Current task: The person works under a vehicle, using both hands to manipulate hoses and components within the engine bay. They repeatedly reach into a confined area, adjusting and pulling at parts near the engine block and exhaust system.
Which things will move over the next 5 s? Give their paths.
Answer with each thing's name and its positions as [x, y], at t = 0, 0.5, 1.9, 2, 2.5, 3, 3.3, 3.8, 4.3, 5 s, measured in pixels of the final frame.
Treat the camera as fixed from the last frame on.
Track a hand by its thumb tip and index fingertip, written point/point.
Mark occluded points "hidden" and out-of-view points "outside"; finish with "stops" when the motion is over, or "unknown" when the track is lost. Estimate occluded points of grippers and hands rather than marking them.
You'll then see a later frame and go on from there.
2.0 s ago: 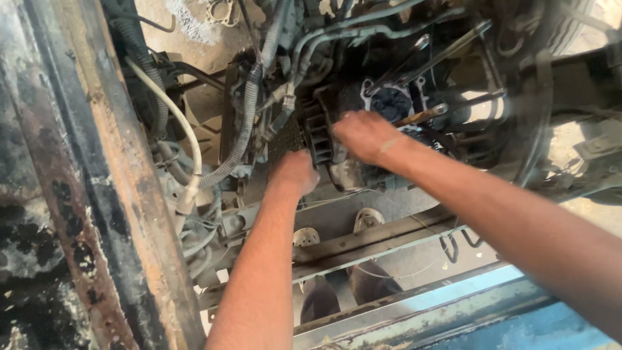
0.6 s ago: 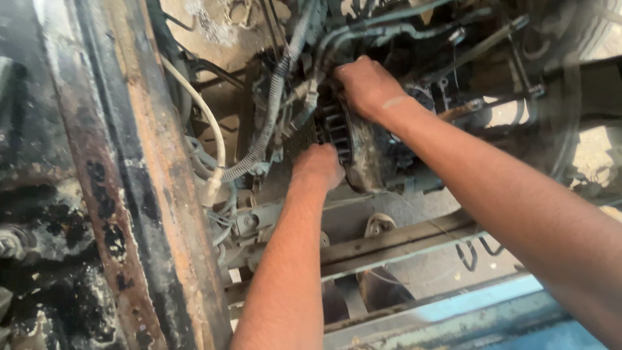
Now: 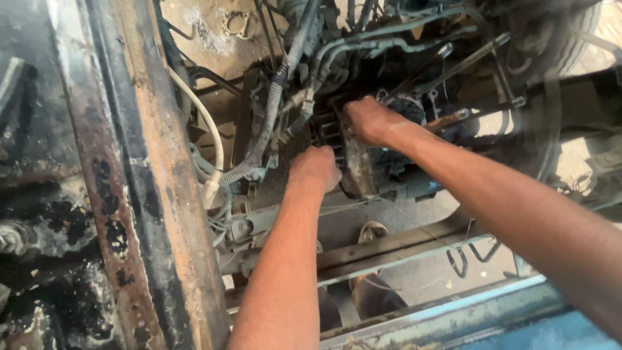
left hand: [331, 174]/[325, 167] [329, 169]/[325, 163] [330, 166]/[325, 158] [329, 169]/[324, 162] [329, 168]/[323, 157] [324, 164]/[319, 157] stops
right hand: [352, 121]/[354, 115] [353, 111]/[360, 104] [359, 152]/[351, 143] [358, 141]/[345, 131] [359, 146]/[344, 138] [356, 159]/[346, 136] [352, 157]/[353, 151] [351, 150]/[353, 141] [348, 158]/[339, 156] [355, 163]/[344, 159]

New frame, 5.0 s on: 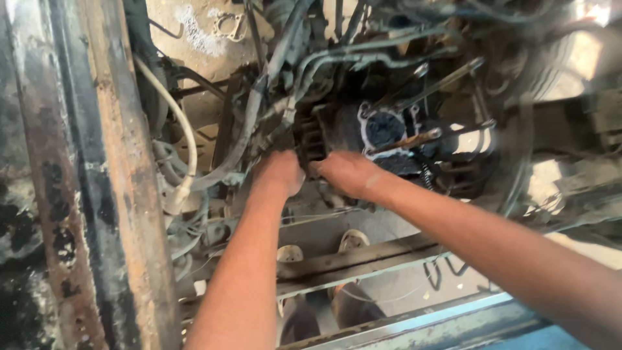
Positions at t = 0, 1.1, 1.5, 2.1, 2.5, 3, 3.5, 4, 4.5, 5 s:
small flat metal scraper: hidden [316, 160] [318, 156] [320, 151] [325, 152] [314, 136] [324, 131] [325, 145] [321, 153] [325, 148]
left hand: [295, 173]/[289, 173] [303, 171]/[298, 164] [301, 162]/[299, 161] [328, 161]/[332, 163] [318, 156]/[316, 161] [312, 142]/[306, 139] [318, 158]/[314, 140] [320, 176]/[314, 152] [315, 182]/[308, 151] [319, 177]/[315, 155]
right hand: [328, 173]/[318, 168] [327, 146]/[324, 139] [333, 165]/[332, 159] [338, 175]/[326, 159] [334, 291]/[336, 274] [330, 245]/[321, 229] [333, 275]/[322, 256] [339, 269]/[324, 254] [338, 267]/[321, 251] [332, 273]/[326, 250]

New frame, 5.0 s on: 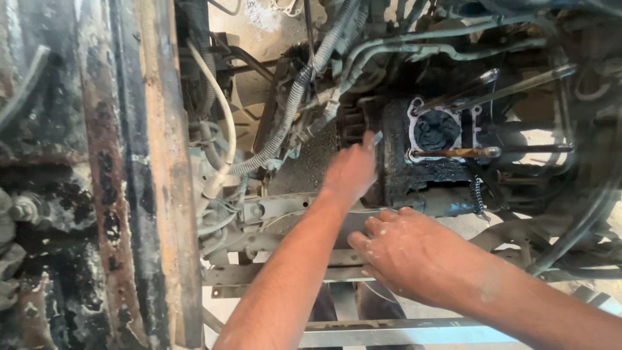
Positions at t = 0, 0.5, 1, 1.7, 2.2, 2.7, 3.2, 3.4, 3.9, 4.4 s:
left hand: [365, 168]/[365, 144] [364, 172]/[367, 162] [360, 172]/[367, 146] [362, 126]/[363, 116] [363, 126]/[364, 119] [359, 119]/[355, 124] [362, 117]/[362, 111] [363, 119]/[362, 113] [355, 126]/[356, 121] [372, 111]/[372, 114]
right hand: [370, 271]/[366, 246] [363, 271]/[358, 243] [364, 268]/[359, 244] [368, 273]/[363, 251] [373, 262]/[371, 253] [375, 260]/[375, 251] [369, 259]/[369, 247] [370, 258]/[371, 251] [371, 258]/[368, 244] [368, 253]/[369, 243]

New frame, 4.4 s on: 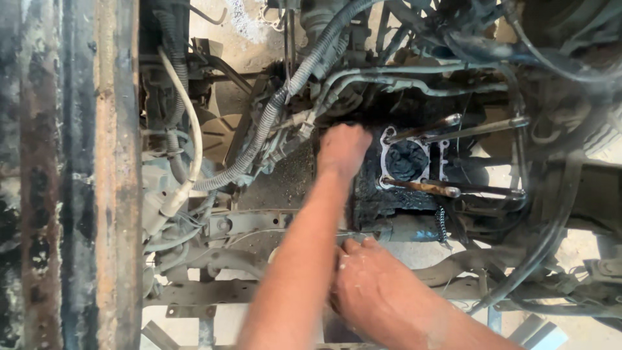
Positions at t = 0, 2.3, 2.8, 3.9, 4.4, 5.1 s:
grey corrugated hose: [280, 97] [280, 97] [302, 108] [308, 100] stops
right hand: [339, 294]/[341, 283] [351, 145]/[352, 154] [349, 157]/[342, 172] [357, 189]/[355, 196] [386, 214]/[379, 214] [377, 211]/[378, 211]

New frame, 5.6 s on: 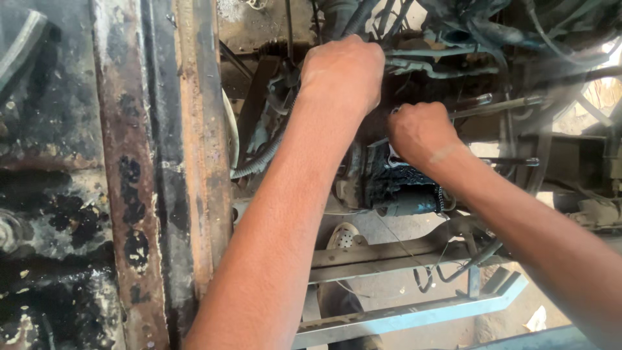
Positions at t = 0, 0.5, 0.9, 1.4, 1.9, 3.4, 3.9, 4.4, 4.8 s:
small flat metal scraper: hidden [359, 141] [371, 137] [375, 147] [369, 159] hidden hidden hidden hidden
grey corrugated hose: [324, 70] [322, 70] [320, 68] [323, 69] [321, 74] [322, 70] [319, 75] [323, 86] [322, 88]
right hand: [400, 132]/[403, 136] [374, 127]/[364, 125] [377, 132]/[367, 124] [384, 132]/[372, 135] [385, 148]/[374, 144] [382, 158]/[372, 156] [380, 156]/[374, 156] [399, 156]/[392, 142] [383, 201]/[373, 173]

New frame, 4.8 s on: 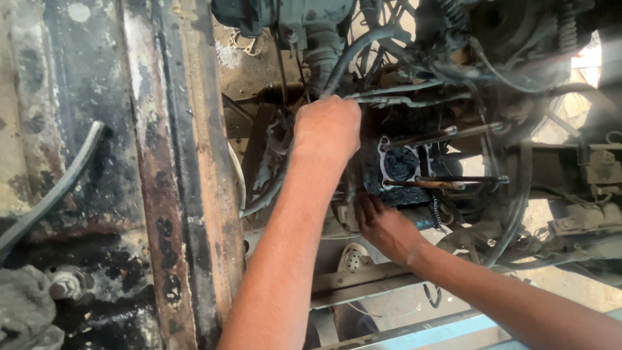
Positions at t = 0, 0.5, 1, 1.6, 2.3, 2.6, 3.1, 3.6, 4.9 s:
right hand: [375, 220]/[364, 196] [380, 220]/[368, 190] [373, 210]/[366, 184] [370, 209]/[359, 188] [365, 208]/[349, 186] [372, 193]/[357, 167] [369, 179]/[356, 161] [366, 176]/[354, 163] [361, 163]/[364, 165]

